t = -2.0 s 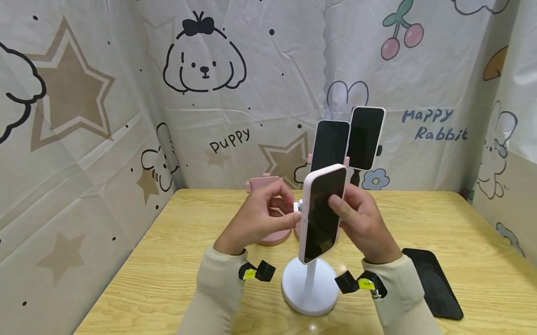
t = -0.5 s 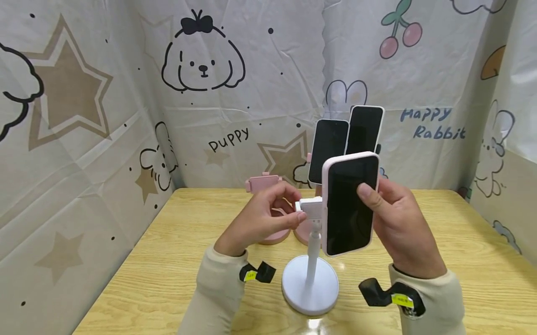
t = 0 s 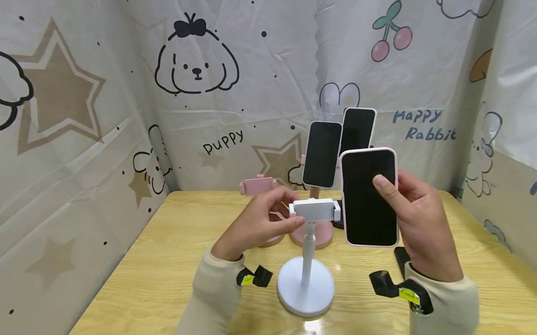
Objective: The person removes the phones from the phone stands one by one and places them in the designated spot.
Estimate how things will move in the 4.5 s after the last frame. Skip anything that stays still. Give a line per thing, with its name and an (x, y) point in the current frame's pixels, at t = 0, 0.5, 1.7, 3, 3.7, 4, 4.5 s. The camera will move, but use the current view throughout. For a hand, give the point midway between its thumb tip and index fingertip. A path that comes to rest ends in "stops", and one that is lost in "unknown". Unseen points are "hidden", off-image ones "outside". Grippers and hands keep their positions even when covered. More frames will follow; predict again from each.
phone in pale pink case: (370, 197) (376, 215) (386, 264) (388, 272) stops
right hand: (364, 177) (365, 197) (370, 238) (376, 246) stops

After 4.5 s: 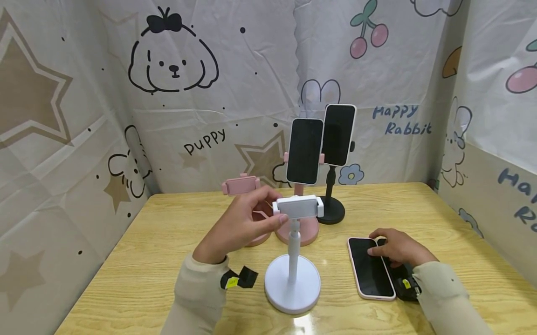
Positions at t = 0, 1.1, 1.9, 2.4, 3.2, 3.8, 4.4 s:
white phone stand: hidden (271, 244) (201, 226) (199, 216) (189, 216) (193, 215) (195, 214)

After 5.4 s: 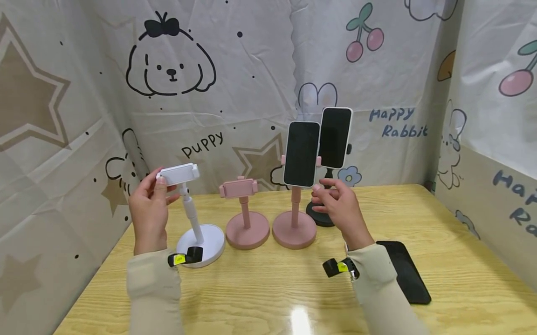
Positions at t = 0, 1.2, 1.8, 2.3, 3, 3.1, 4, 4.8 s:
phone in light blue case: (301, 154) (302, 154) (302, 161) (303, 166) (300, 182) (299, 187) (295, 202) (295, 202)
tall pink phone stand: (295, 203) (296, 204) (297, 212) (298, 218) (295, 237) (295, 242) (291, 259) (290, 259)
left hand: (162, 172) (147, 169) (183, 163) (233, 173) (258, 186) (259, 186) (270, 194) (270, 196)
right hand: (309, 183) (304, 181) (309, 185) (314, 177) (311, 194) (310, 198) (307, 213) (307, 213)

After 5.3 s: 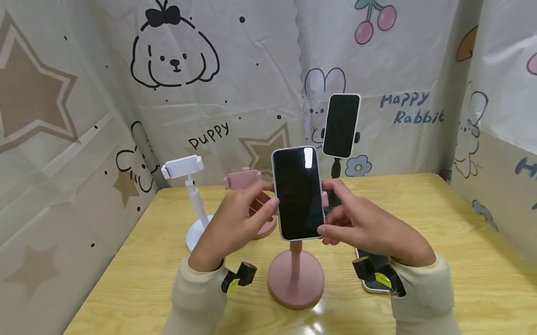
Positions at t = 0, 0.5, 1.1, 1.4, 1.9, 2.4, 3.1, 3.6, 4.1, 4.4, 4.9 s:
left hand: (272, 197) (277, 205) (275, 205) (273, 206) (271, 208) (271, 206) (271, 204) (270, 204) (269, 205) (270, 208) (266, 208)
right hand: (309, 206) (308, 201) (304, 175) (292, 179) (288, 180) (287, 183) stops

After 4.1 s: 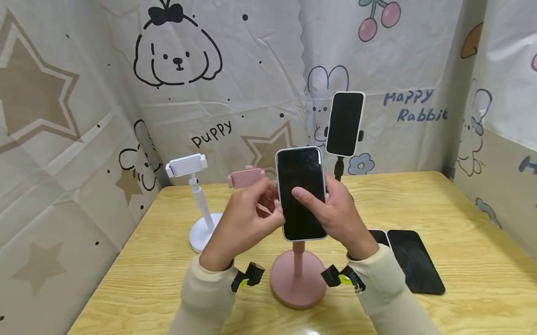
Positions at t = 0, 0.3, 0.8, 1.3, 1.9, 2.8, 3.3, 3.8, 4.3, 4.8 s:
phone in light blue case: (302, 194) (303, 194) (301, 196) (301, 196) (302, 199) (303, 203) (307, 202) (301, 213) (304, 201) (317, 193)
tall pink phone stand: (299, 250) (299, 252) (299, 252) (299, 251) (298, 254) (298, 259) (299, 259) (304, 260) (304, 258) (304, 255)
left hand: (274, 203) (275, 206) (271, 206) (271, 206) (271, 208) (280, 203) (284, 204) (287, 206) (285, 204) (291, 203)
right hand: (291, 182) (291, 183) (289, 184) (290, 184) (293, 186) (296, 190) (300, 188) (296, 204) (298, 187) (312, 176)

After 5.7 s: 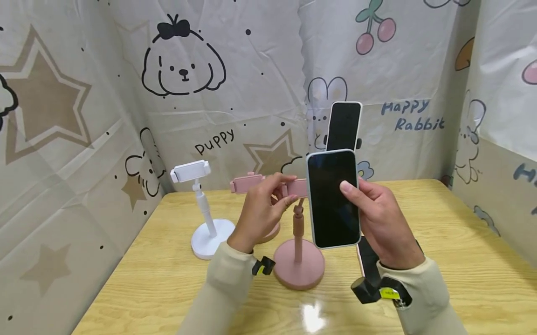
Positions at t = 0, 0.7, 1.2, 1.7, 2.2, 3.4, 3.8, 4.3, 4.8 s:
phone in pale pink case: (369, 262) (369, 262) (369, 262) (369, 262) (369, 262) (369, 262) (379, 251) (393, 248) (394, 255)
phone in light blue case: (333, 198) (338, 202) (335, 204) (336, 238) (341, 256) (345, 278) (353, 278) (367, 273) (367, 273)
tall pink phone stand: (298, 231) (288, 206) (266, 195) stops
short pink phone stand: (248, 187) (259, 210) (240, 192) (236, 189) stops
large black phone: (402, 257) (402, 257) (402, 257) (402, 257) (402, 257) (402, 257) (415, 267) (429, 263) (433, 262)
left hand: (290, 188) (279, 167) (255, 159) (252, 156) (251, 156) (282, 219) (282, 225) (285, 229) (286, 214)
right hand: (330, 187) (331, 188) (331, 196) (329, 220) (329, 230) (323, 253) (325, 255) (333, 249) (338, 185)

